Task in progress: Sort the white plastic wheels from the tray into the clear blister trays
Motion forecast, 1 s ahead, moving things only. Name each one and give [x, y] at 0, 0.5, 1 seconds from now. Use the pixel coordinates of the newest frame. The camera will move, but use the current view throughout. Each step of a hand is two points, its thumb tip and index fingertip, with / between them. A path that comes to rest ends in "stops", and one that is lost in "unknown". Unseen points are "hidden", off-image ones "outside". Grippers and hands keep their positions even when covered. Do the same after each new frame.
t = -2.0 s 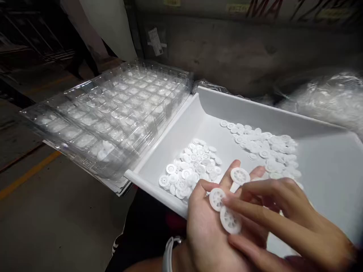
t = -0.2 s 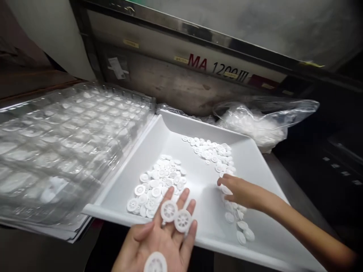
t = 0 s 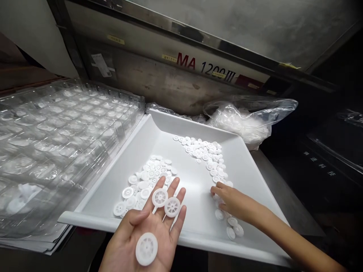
handful of white plastic wheels: [159, 219] [177, 198] [186, 203]
white plastic wheel: [226, 199] [217, 188] [204, 183]
left hand: [156, 206]/[163, 178] [168, 180]/[176, 171] [177, 184]/[190, 178]
right hand: [214, 204]/[214, 198] [215, 192]/[213, 188] [208, 190]/[204, 181]

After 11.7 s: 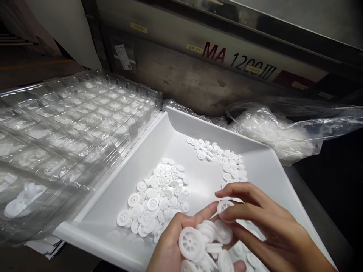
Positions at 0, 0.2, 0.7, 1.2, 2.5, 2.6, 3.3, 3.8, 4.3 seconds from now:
handful of white plastic wheels: [204, 245] [202, 239] [202, 240] [200, 237] [195, 235] [195, 235] [197, 233] [194, 234] [193, 234]
white plastic wheel: [225, 209] [225, 207] [220, 208] [215, 204] [209, 198] [209, 198] [210, 200] [205, 170] hidden
white plastic wheel: [225, 262] [222, 255] [223, 255] [221, 254] [216, 242] [216, 242] [217, 243] [214, 244] [214, 251]
left hand: [199, 212]/[218, 200] [198, 208]/[215, 199] [200, 207]/[216, 195] [198, 205]/[215, 191] [192, 202]/[202, 191] [192, 202]/[203, 190] [194, 201]/[208, 191] [187, 204]/[201, 190] [185, 203]/[202, 192]
right hand: [233, 221]/[226, 225] [229, 219]/[220, 220] [228, 214]/[218, 199] [221, 224]/[220, 205] [245, 229]/[229, 226] [246, 223]/[229, 220] [231, 208]/[223, 193] [200, 172]/[202, 171] [187, 172]/[183, 175]

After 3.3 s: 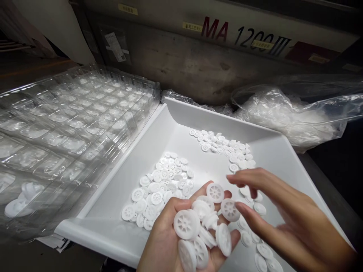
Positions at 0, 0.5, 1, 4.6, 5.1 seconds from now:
handful of white plastic wheels: [201, 229] [198, 230] [198, 230] [195, 217] [193, 218]
white plastic wheel: [215, 193] [209, 162] hidden hidden hidden
white plastic wheel: [223, 240] [221, 240] [220, 247] [245, 218] hidden
left hand: [197, 195]/[212, 183] [189, 198]/[205, 183] [187, 197]/[206, 185] [190, 192]/[201, 179] [186, 190]/[202, 179]
right hand: [239, 201]/[230, 185] [204, 163]/[205, 163] [189, 165]/[185, 168] [238, 232]/[235, 208] unknown

